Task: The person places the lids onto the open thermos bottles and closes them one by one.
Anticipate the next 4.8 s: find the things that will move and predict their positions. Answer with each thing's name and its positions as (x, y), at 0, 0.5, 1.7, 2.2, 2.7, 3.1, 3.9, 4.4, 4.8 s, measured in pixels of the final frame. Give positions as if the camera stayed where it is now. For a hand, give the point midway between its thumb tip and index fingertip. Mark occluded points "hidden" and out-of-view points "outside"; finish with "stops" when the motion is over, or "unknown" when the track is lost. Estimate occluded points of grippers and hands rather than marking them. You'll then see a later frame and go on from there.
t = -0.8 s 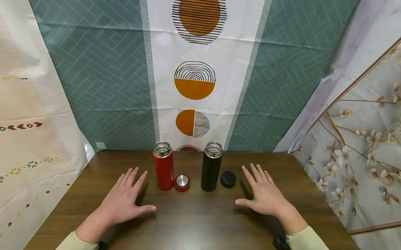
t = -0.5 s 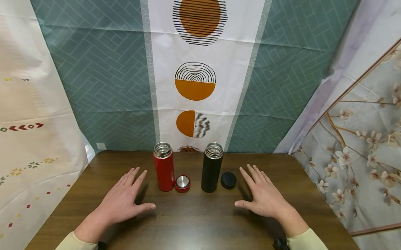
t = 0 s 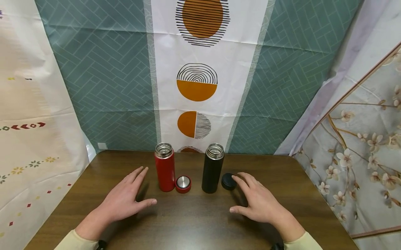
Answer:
left hand: (149, 184) (150, 180) (159, 168) (161, 165) (164, 163) stops
right hand: (230, 193) (221, 199) (200, 204) (188, 197) (179, 191) (176, 186) stops

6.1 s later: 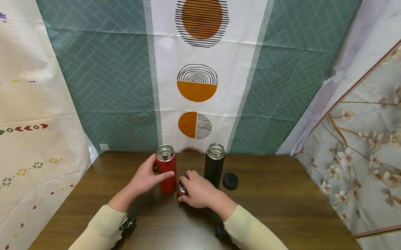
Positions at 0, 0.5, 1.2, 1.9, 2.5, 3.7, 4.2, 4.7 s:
red thermos bottle: (167, 171) (171, 174) (181, 183) (194, 198) (198, 202) (202, 203) stops
red lid with silver top: (182, 188) (188, 193) (205, 200) (220, 198) (226, 194) (217, 177) (205, 177) (204, 180)
left hand: (168, 165) (171, 168) (182, 177) (196, 192) (201, 195) (206, 196) stops
right hand: (177, 191) (182, 194) (196, 201) (210, 200) (217, 196) (209, 182) (200, 182) (197, 185)

